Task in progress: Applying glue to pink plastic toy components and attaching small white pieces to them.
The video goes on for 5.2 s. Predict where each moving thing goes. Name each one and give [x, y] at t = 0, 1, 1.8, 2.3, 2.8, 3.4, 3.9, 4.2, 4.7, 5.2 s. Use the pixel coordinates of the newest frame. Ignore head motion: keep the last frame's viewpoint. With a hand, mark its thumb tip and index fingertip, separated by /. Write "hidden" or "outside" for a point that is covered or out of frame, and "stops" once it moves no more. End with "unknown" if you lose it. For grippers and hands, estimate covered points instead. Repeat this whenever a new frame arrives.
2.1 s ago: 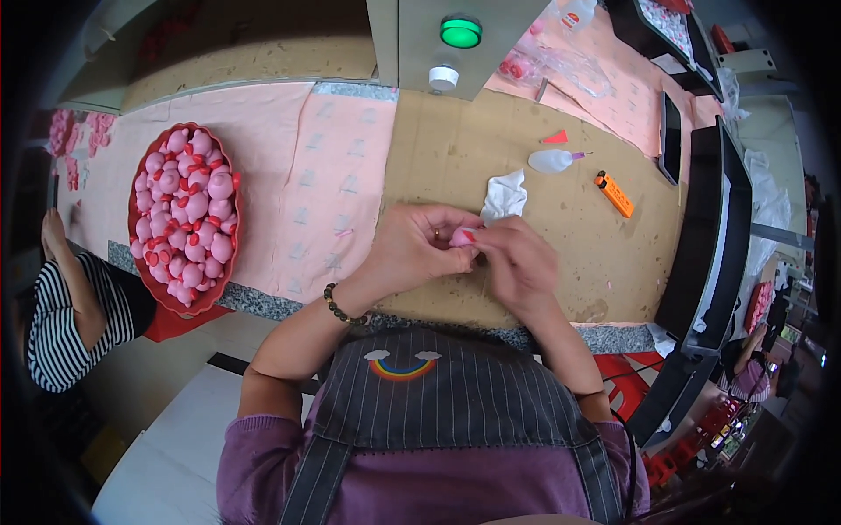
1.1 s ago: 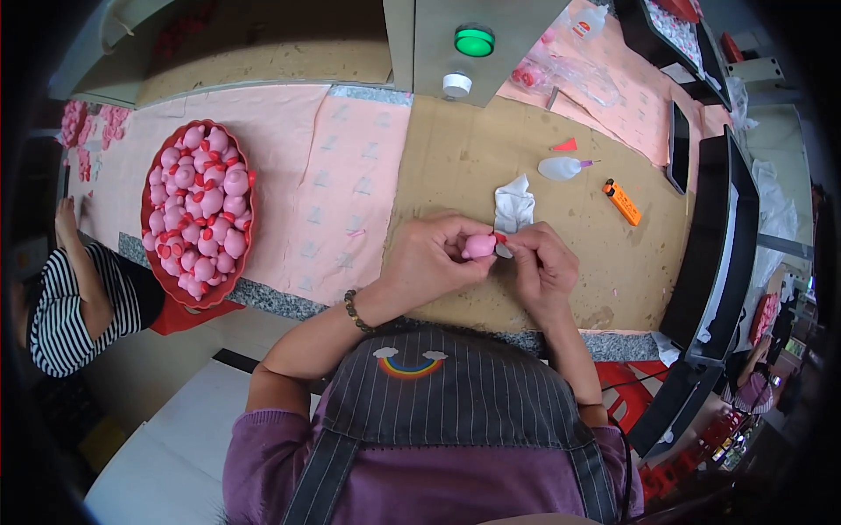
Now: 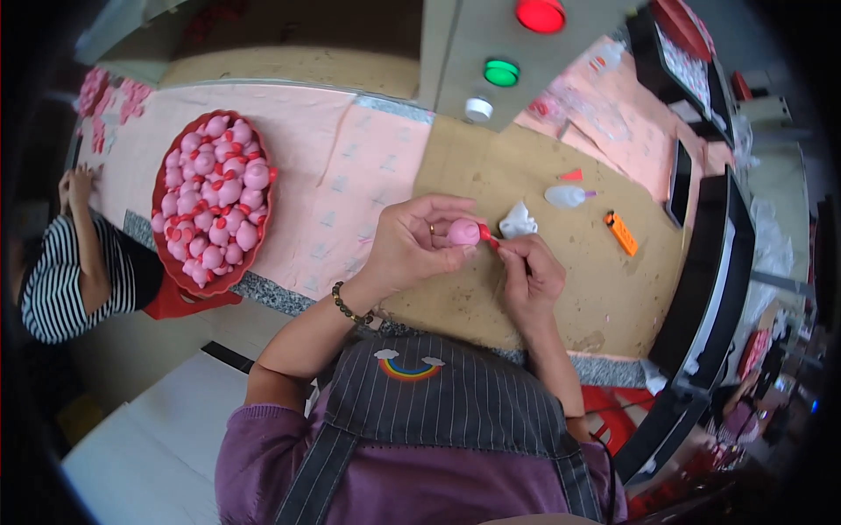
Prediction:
pink toy figure with red feet: [464, 232] [467, 230] [477, 231] [472, 231] [473, 238] [475, 238] [477, 242] [477, 233] [467, 219] [466, 219]
red and white triangular sanding pad: [494, 243] [513, 248] [476, 238] [470, 236] [473, 229] [470, 220] [479, 231] [484, 211] hidden hidden
left hand: [472, 249]/[475, 217] [472, 248]/[480, 215] [469, 220]/[496, 225] [463, 223]/[489, 221] [462, 213]/[481, 217] [465, 215]/[472, 226] [473, 225]/[476, 227] [466, 223]/[471, 218] [459, 227]/[468, 198] [464, 231]/[467, 201]
right hand: [509, 247]/[506, 249] [520, 249]/[520, 249] [490, 240]/[488, 242] [486, 237]/[484, 239] [494, 229]/[490, 235] [492, 214]/[487, 222] [496, 230]/[492, 236] [498, 210]/[494, 215] [494, 214]/[490, 217] [491, 231]/[494, 220]

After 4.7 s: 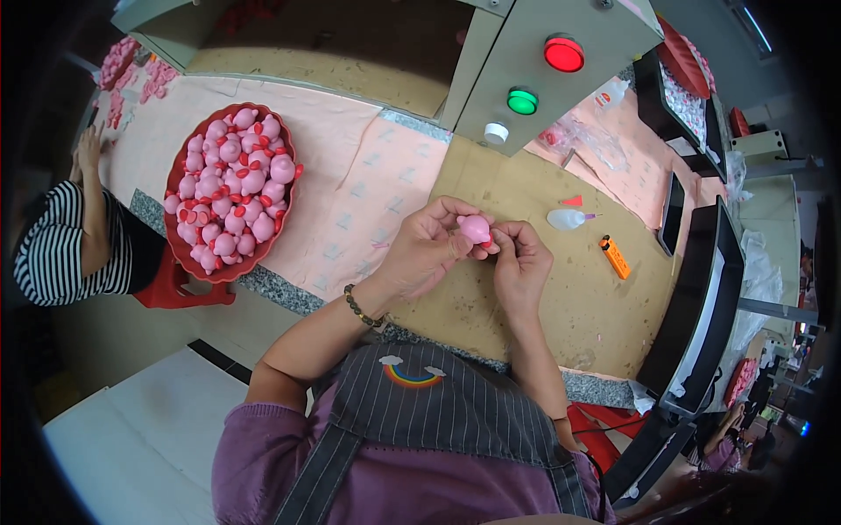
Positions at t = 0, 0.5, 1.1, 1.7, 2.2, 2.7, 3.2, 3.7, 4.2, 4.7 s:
pink toy figure with red feet: [476, 231] [474, 231] [479, 253] [480, 266] stops
left hand: [468, 238]/[477, 212] [472, 241]/[476, 215] [471, 256]/[478, 239] [471, 266]/[475, 261] [474, 269]/[476, 264] [476, 272]/[480, 265] [471, 270]/[476, 265] [472, 271]/[480, 247] stops
right hand: [498, 231]/[494, 233] [497, 244]/[500, 234] [497, 253]/[495, 245] [491, 262]/[490, 258] [485, 267]/[487, 264] stops

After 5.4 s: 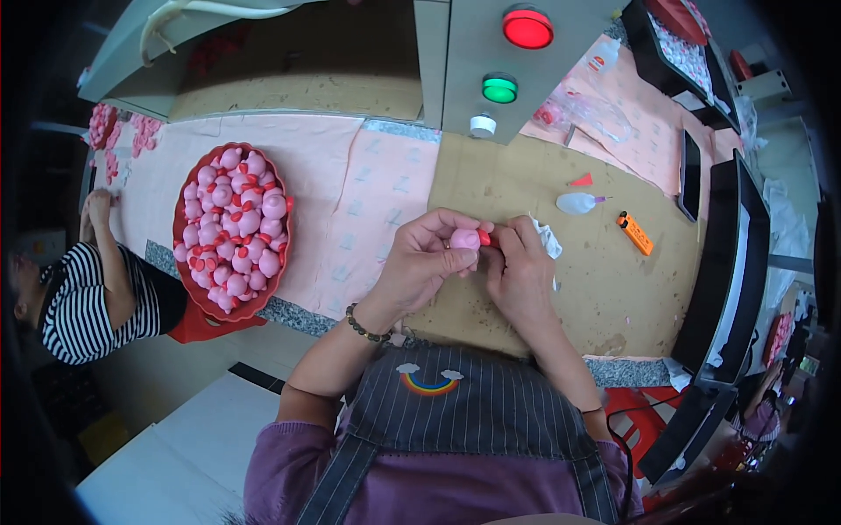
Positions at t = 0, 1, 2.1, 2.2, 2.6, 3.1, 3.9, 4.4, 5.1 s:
pink toy figure with red feet: [465, 240] [483, 262] [475, 243] [479, 239] [469, 241] [473, 244] [461, 239] [485, 250] [480, 249]
red and white triangular sanding pad: hidden [511, 257] [505, 236] [504, 237] [504, 241] [493, 245] [452, 217] stops
left hand: [468, 252]/[474, 224] [490, 274]/[491, 253] [486, 256]/[480, 229] [490, 255]/[480, 232] [483, 247]/[470, 233] [484, 252]/[474, 234] [488, 259]/[458, 226] [488, 261]/[480, 236] [489, 257]/[478, 235]
right hand: [491, 250]/[495, 236] [522, 250]/[520, 252] [520, 238]/[520, 227] [518, 238]/[519, 225] [513, 243]/[514, 241] [509, 243]/[509, 240] [498, 242]/[493, 225] [493, 260]/[494, 238] [501, 251]/[497, 241]

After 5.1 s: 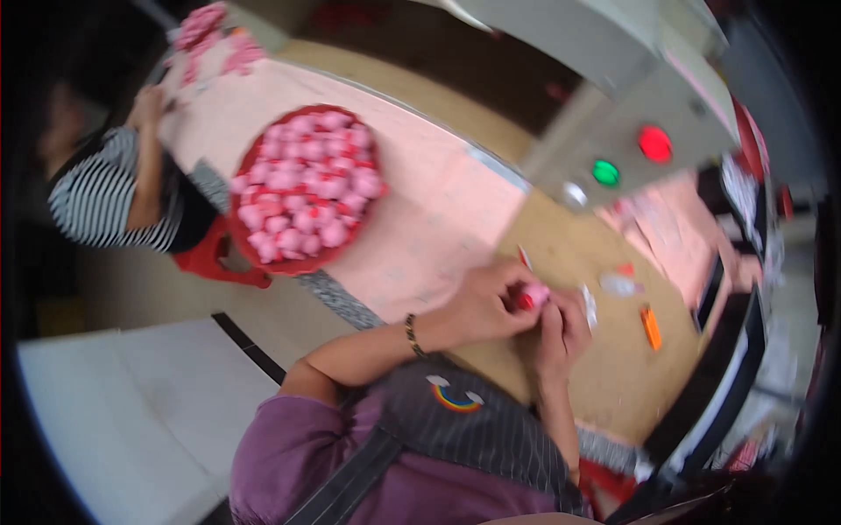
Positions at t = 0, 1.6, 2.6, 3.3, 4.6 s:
pink toy figure with red feet: [532, 297] [500, 185] [554, 288] [552, 281] [539, 293]
small glue bottle with purple nozzle: [619, 285] [619, 285] [619, 285] [619, 285] [638, 315]
left hand: [537, 307]/[535, 285] [501, 187]/[508, 165] [548, 291]/[566, 265] [543, 276]/[561, 268] [538, 309]/[549, 294]
right hand: [549, 304]/[549, 295] [537, 302]/[538, 299] [551, 310]/[571, 290] [591, 313]/[609, 318] [630, 327]/[631, 303]

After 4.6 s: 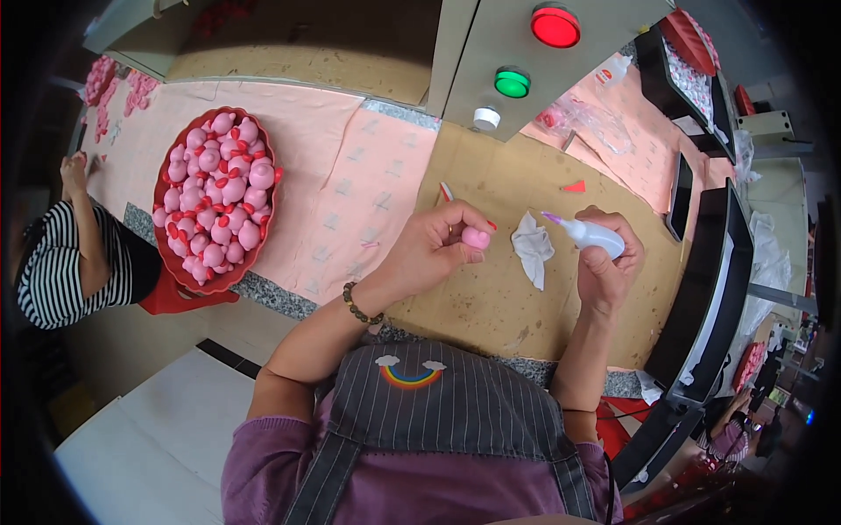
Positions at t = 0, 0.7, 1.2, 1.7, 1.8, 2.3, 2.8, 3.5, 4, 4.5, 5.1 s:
pink toy figure with red feet: [476, 236] [481, 246] [478, 248] [484, 238] [484, 237] [485, 236] [482, 237] [469, 231] [473, 234] [488, 235] [485, 259]
small glue bottle with purple nozzle: [594, 238] [579, 246] [573, 247] [576, 229] [574, 227] [565, 205] stops
left hand: [480, 254]/[487, 234] [479, 261]/[492, 242] [479, 262]/[484, 246] [487, 264]/[494, 224] [488, 264]/[492, 228] [488, 253]/[491, 225] [488, 256]/[494, 223] [485, 252]/[486, 217] [484, 248]/[488, 217] [482, 246]/[494, 212] [485, 277]/[482, 247]
right hand: [588, 255]/[584, 225] [578, 257]/[571, 235] [563, 255]/[569, 242] [585, 231]/[570, 220] [584, 228]/[570, 219] [556, 211]/[569, 196] [553, 209]/[566, 198] [553, 209]/[566, 199] [552, 209]/[566, 196] [577, 234]/[606, 227] [487, 270]/[497, 233]

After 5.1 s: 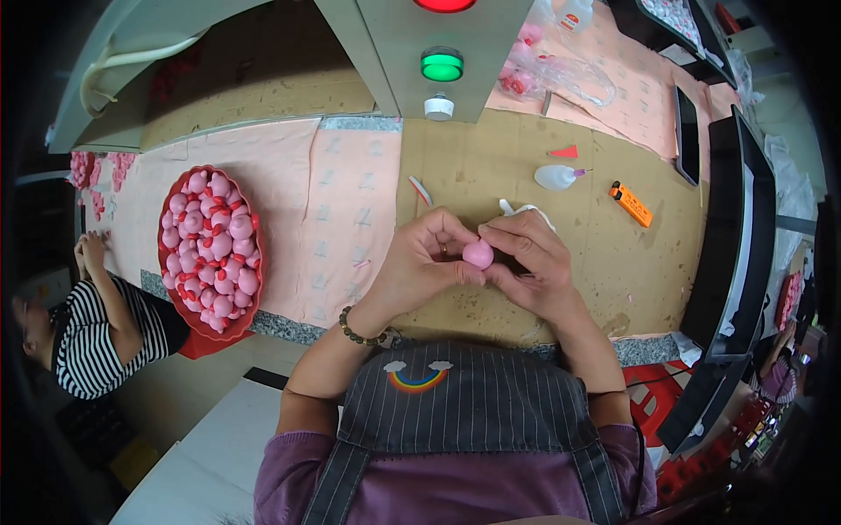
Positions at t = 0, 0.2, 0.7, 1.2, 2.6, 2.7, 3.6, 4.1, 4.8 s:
pink toy figure with red feet: [478, 255] [477, 260] [483, 254] [482, 253] [475, 269] [473, 269] [466, 296] [471, 296] [464, 308]
left hand: [482, 275]/[473, 243] [483, 285]/[475, 250] [484, 270]/[478, 251] [480, 266]/[488, 231] [486, 290]/[487, 254] [484, 290]/[484, 254] [465, 318]/[476, 276] [470, 321]/[486, 286] [464, 320]/[484, 312]
right hand: [486, 264]/[485, 226] [480, 271]/[485, 239] [486, 269]/[491, 235] [485, 273]/[491, 224] [489, 270]/[480, 244] [487, 272]/[478, 245] [467, 315]/[473, 273] [466, 337]/[471, 263] [458, 339]/[454, 284]

